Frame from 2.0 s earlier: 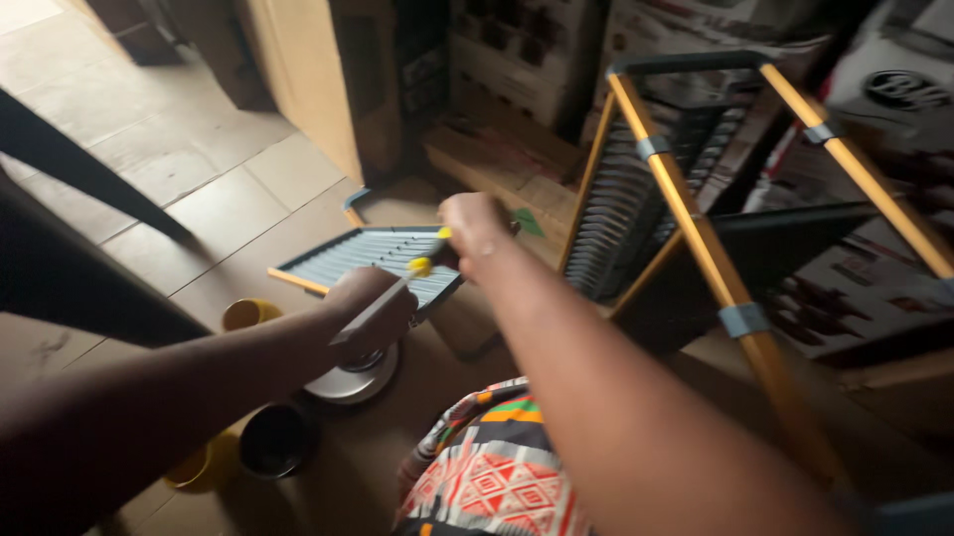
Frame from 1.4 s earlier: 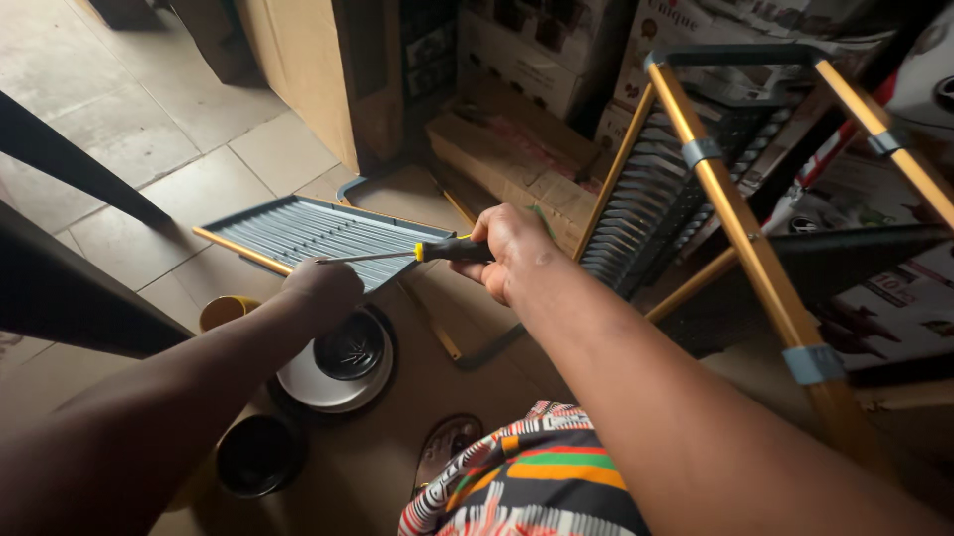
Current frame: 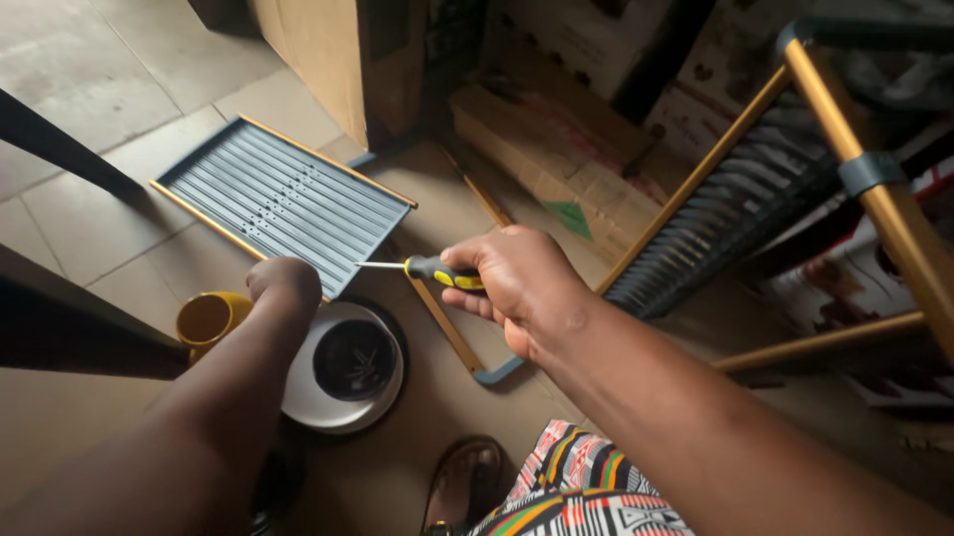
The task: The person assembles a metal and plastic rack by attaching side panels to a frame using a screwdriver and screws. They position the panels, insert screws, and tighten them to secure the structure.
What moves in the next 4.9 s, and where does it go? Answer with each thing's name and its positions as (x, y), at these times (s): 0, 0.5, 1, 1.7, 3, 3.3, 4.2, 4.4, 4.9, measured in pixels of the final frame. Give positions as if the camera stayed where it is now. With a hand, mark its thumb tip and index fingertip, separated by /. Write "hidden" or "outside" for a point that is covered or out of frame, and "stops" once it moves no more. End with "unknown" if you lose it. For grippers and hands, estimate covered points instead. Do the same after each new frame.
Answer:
yellow and black screwdriver: (425, 268) (416, 263) (412, 268) (744, 508) outside outside outside outside outside
gold and grey dish rack frame: (827, 253) (827, 253) (827, 253) (827, 253) (795, 301) (782, 304) (759, 281) (756, 291) (756, 278)
bunch of small silver screws: hidden hidden (299, 299) (539, 499) hidden hidden hidden hidden hidden
left hand: (302, 295)/(296, 291) (333, 277)/(339, 284) (259, 260)/(311, 235) (521, 393)/(645, 366) (896, 355)/(891, 391) (902, 353)/(875, 385) (861, 332)/(865, 389) (904, 406)/(881, 419) (909, 386)/(891, 403)
right hand: (448, 255)/(454, 256) (440, 256)/(446, 259) (443, 258)/(440, 245) outside/(704, 530) (947, 383)/(952, 375) outside (944, 428)/outside (948, 447)/outside (948, 418)/(948, 419)

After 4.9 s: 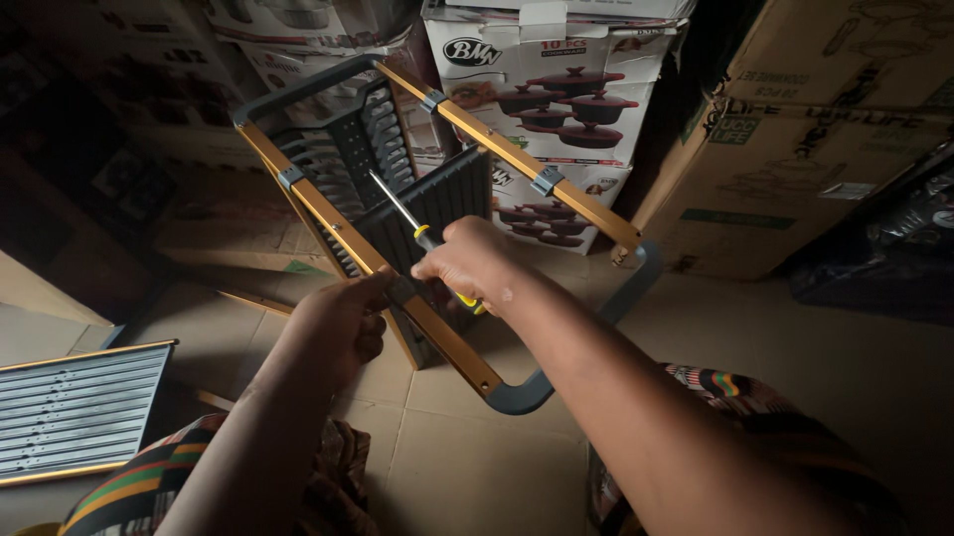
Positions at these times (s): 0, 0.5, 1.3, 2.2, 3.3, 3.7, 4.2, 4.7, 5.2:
yellow and black screwdriver: (423, 235) (413, 254) (401, 212) (379, 233) (367, 234) (365, 232) (414, 206) (441, 199) (443, 206)
gold and grey dish rack frame: (440, 226) (441, 235) (462, 252) (463, 262) (469, 263) (466, 261) (455, 266) (444, 268) (438, 268)
left hand: (383, 270)/(386, 285) (342, 244)/(353, 262) (363, 257)/(358, 281) (356, 261)/(342, 261) (346, 264)/(351, 253) (359, 257)/(342, 257) (354, 258)/(337, 271) (351, 260)/(344, 260) (343, 265)/(336, 257)
right hand: (410, 273)/(433, 269) (388, 280)/(418, 279) (389, 252)/(407, 241) (392, 264)/(403, 251) (384, 268)/(399, 261) (379, 269)/(396, 266) (400, 240)/(406, 234) (419, 204)/(416, 206) (451, 237)/(458, 243)

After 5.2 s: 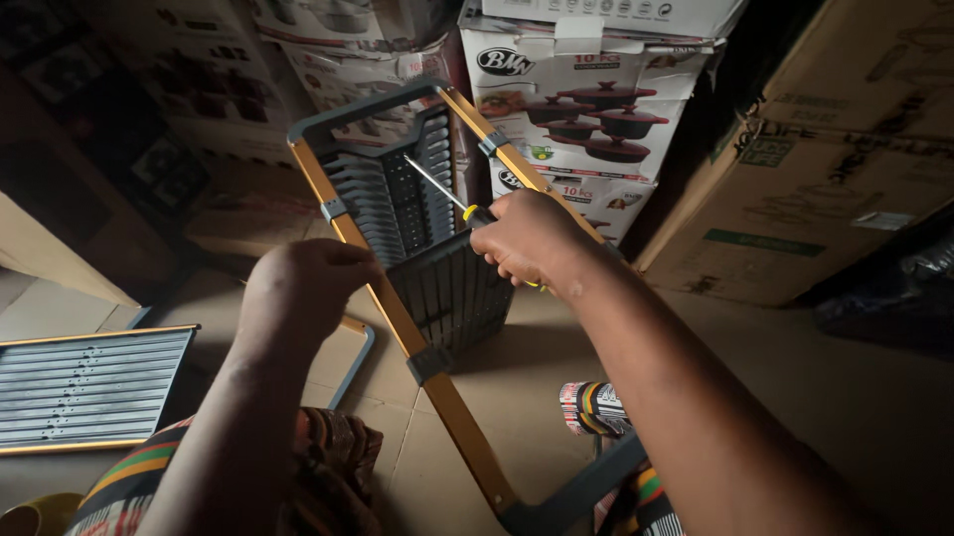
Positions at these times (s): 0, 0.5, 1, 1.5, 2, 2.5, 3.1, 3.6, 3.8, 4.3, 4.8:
yellow and black screwdriver: (474, 216) (455, 252) (456, 259) (450, 256) (448, 262) (445, 263) (444, 269) (441, 263) (446, 253) (441, 190) (415, 214)
left hand: (373, 268)/(366, 260) (383, 271)/(363, 280) (383, 267)/(368, 276) (370, 275)/(360, 272) (368, 274)/(360, 272) (381, 271)/(370, 258) (383, 253)/(354, 272) (318, 202)/(327, 221) (309, 211)/(314, 219) (346, 209)/(363, 163) (330, 191)/(386, 178)
right hand: (480, 247)/(487, 253) (473, 282)/(472, 264) (474, 290)/(475, 274) (473, 285)/(471, 265) (469, 286)/(474, 279) (475, 288)/(474, 281) (477, 288)/(469, 283) (469, 283)/(464, 277) (464, 278)/(467, 272) (440, 209)/(450, 206) (438, 236)/(431, 213)

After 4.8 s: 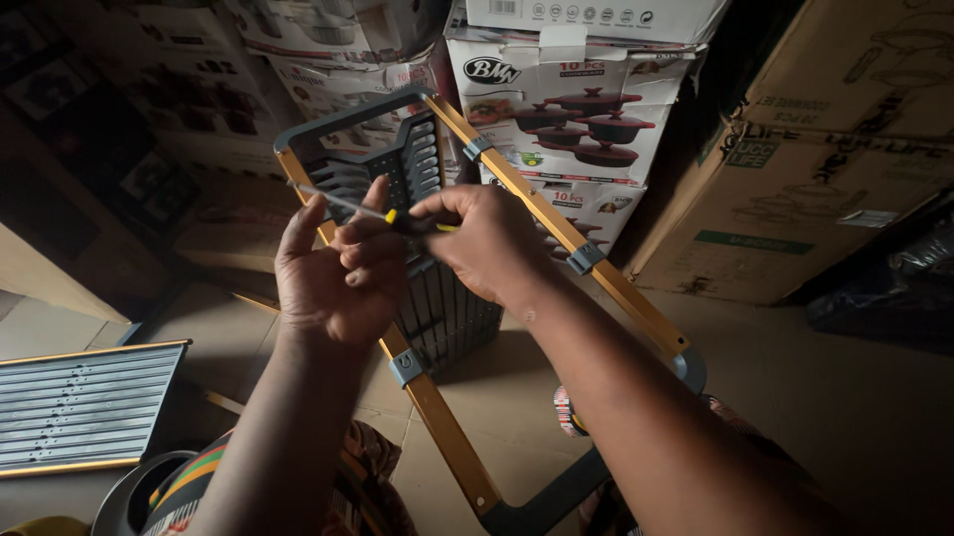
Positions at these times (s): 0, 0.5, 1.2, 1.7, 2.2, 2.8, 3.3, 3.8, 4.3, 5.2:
yellow and black screwdriver: (400, 220) (412, 236) (430, 216) (424, 219) (423, 224) (419, 223) (431, 226) (405, 223) stops
gold and grey dish rack frame: (450, 290) (450, 290) (450, 252) (448, 255) (453, 255) (458, 262) (466, 266) (452, 263) stops
bunch of small silver screws: (348, 268) (353, 281) (371, 245) (365, 247) (367, 249) (360, 241) (373, 243) (346, 235) (345, 230) (352, 229)
left hand: (313, 199)/(368, 185) (311, 212)/(333, 206) (331, 199)/(359, 194) (325, 198)/(357, 193) (325, 196)/(360, 193) (327, 190)/(357, 189) (341, 188)/(373, 190) (315, 174)/(348, 186) (313, 168)/(347, 181) (321, 168)/(351, 182)
right hand: (423, 242)/(415, 219) (451, 175)/(456, 174) (535, 190)/(526, 191) (541, 190)/(554, 183) (541, 186)/(545, 179) (537, 202)/(543, 199) (534, 202)/(543, 192) (538, 198)/(546, 191) (539, 194)/(541, 187) (534, 195)/(537, 186)

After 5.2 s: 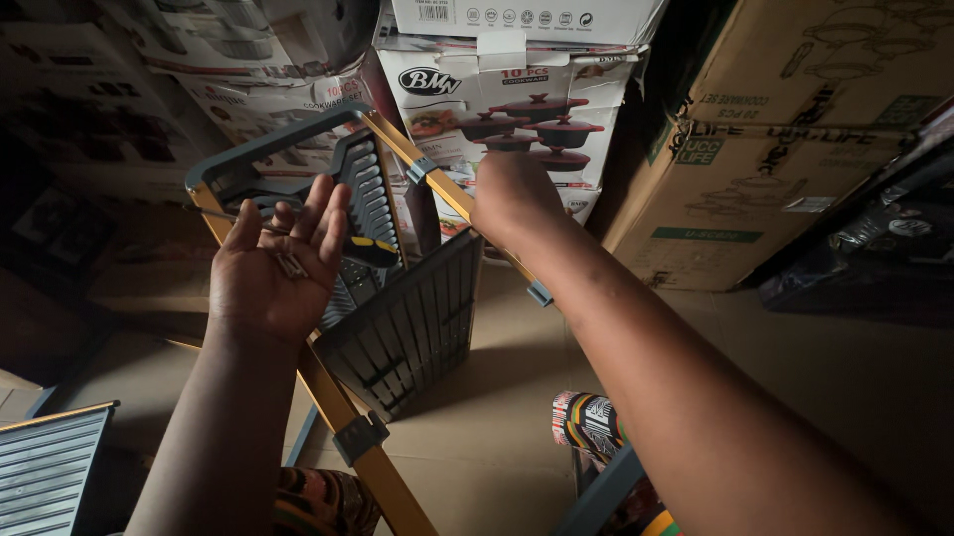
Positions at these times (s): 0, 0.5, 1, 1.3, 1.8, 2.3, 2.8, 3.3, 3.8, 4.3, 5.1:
yellow and black screwdriver: (355, 246) (355, 244) (360, 242) (355, 246) (376, 257) (381, 262) (391, 264) (393, 270) stops
gold and grey dish rack frame: (398, 298) (400, 298) (403, 299) (406, 296) (390, 300) (395, 305) (398, 315) (401, 320) stops
bunch of small silver screws: (289, 265) (288, 264) (292, 267) hidden hidden hidden hidden hidden hidden (344, 281) (342, 279)
left hand: (246, 200)/(281, 214) (242, 204)/(277, 210) (240, 208)/(282, 211) (252, 196)/(280, 214) (296, 198)/(317, 222) (310, 209)/(330, 235) (313, 208)/(333, 233) (322, 212)/(338, 237) stops
right hand: (489, 208)/(491, 198) (494, 202)/(499, 197) (493, 208)/(504, 197) (480, 229)/(490, 230) (470, 231)/(473, 247) (483, 222)/(484, 215) (491, 241)/(502, 236) (499, 260)/(505, 239) (495, 252)/(500, 246) (497, 254)/(493, 244) (493, 251)/(506, 232)

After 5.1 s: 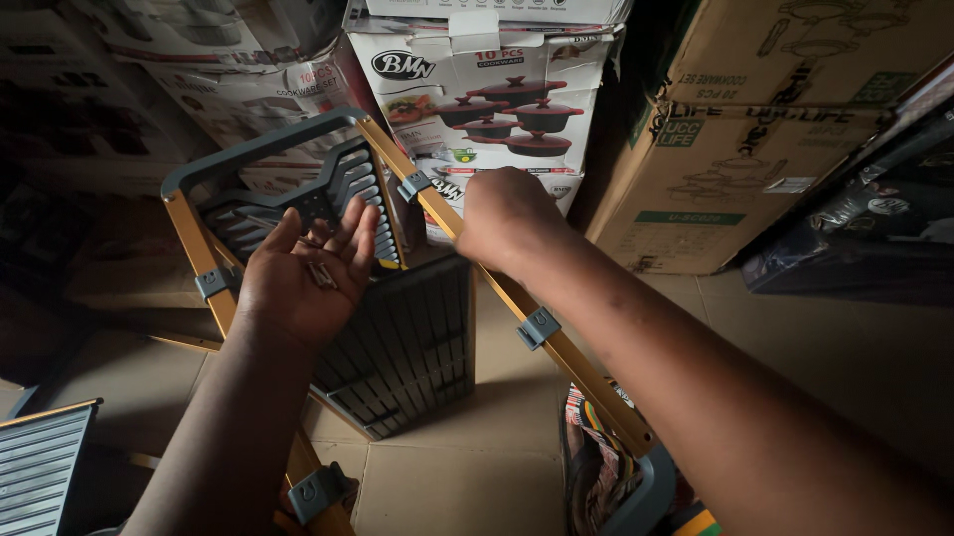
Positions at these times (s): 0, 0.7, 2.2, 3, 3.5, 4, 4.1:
yellow and black screwdriver: (379, 264) (376, 262) (384, 255) (399, 256) stops
bunch of small silver screws: (320, 274) (319, 273) hidden hidden (346, 271) stops
left hand: (290, 210)/(319, 225) (286, 210)/(319, 222) (307, 199)/(331, 225) (314, 200)/(340, 225) (310, 208)/(342, 216) stops
right hand: (474, 241)/(487, 221) (469, 234)/(467, 228) (477, 244)/(488, 222) (467, 236)/(462, 231) (466, 237)/(456, 235) (473, 233)/(483, 224) (469, 233)/(483, 223)

